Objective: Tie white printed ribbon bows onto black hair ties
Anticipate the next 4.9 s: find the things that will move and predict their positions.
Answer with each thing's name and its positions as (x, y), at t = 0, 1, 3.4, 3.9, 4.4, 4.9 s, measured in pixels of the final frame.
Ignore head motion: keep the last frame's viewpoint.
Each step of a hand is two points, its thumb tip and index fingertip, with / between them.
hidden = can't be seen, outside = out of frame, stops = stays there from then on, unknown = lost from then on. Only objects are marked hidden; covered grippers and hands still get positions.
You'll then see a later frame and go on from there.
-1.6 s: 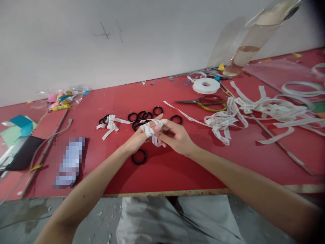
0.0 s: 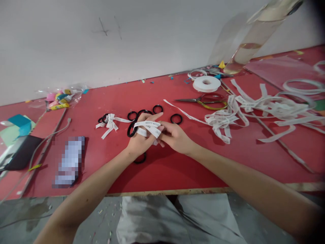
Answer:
left hand: (162, 128)/(165, 118) (148, 112)/(164, 122) (138, 108)/(159, 127) (150, 113)/(151, 132) (157, 117)/(155, 134) (157, 117)/(158, 133)
right hand: (152, 134)/(157, 136) (155, 130)/(149, 121) (157, 127)/(156, 127) (154, 129)/(154, 131) (154, 130)/(156, 134) (154, 131)/(156, 134)

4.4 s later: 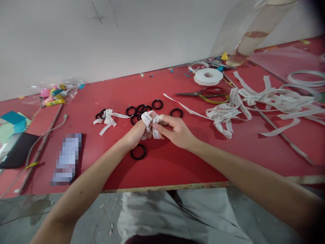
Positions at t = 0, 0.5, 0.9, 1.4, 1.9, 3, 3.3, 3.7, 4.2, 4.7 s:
left hand: (156, 112)/(155, 129) (157, 112)/(157, 129) (157, 112)/(158, 130) (158, 112)/(159, 130) (158, 112)/(160, 129) (147, 106)/(163, 116) (146, 108)/(162, 118) (146, 108)/(159, 121) (150, 107)/(153, 125) (151, 108)/(153, 126)
right hand: (153, 125)/(156, 129) (153, 126)/(156, 129) (152, 126)/(155, 129) (151, 126)/(155, 130) (151, 127)/(155, 130) (151, 132)/(151, 132) (150, 129)/(150, 132) (151, 128)/(151, 131) (156, 123)/(154, 126) (155, 124)/(152, 126)

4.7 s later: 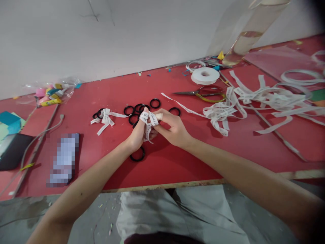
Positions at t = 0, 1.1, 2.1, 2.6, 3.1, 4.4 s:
left hand: (148, 106)/(150, 125) (152, 108)/(153, 127) (151, 106)/(155, 127) (153, 109)/(152, 129) (155, 110)/(151, 129) (156, 112)/(150, 131)
right hand: (153, 123)/(149, 125) (154, 126)/(148, 129) (153, 128)/(150, 129) (153, 126)/(155, 129) stops

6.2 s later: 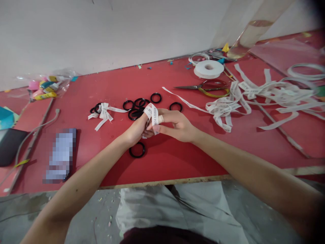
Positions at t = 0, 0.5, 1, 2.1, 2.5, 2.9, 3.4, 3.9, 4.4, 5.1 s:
left hand: (152, 103)/(149, 125) (158, 108)/(148, 127) stops
right hand: (153, 128)/(151, 132) (152, 133)/(154, 139) (150, 134)/(147, 136) (150, 132)/(150, 133) stops

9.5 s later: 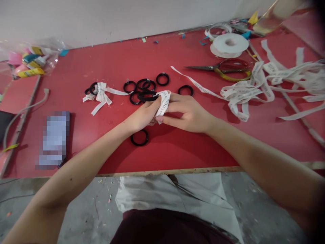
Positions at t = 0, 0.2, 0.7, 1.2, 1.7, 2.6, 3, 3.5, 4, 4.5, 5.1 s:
white printed ribbon: (164, 102) (163, 102) (163, 103) (163, 103) (159, 102) (155, 103) (152, 99) (145, 100) (148, 107) (144, 110) (155, 107)
black hair tie: (148, 97) (148, 97) (148, 97) (147, 97) (145, 93) (139, 95) (134, 91) (127, 86) (127, 85) (129, 86) (126, 85)
left hand: (167, 90)/(159, 109) (167, 90)/(159, 109) (166, 90)/(160, 110) (166, 91)/(156, 110) (154, 77)/(150, 113) (154, 79)/(151, 115) unknown
right hand: (157, 119)/(157, 119) (157, 118)/(157, 119) (157, 118)/(156, 120) (156, 118)/(155, 119) (162, 115)/(156, 121) (164, 114)/(157, 122) (169, 114)/(166, 124) (169, 122)/(172, 130) (167, 130)/(174, 137) (165, 136)/(175, 146) (183, 127)/(193, 142)

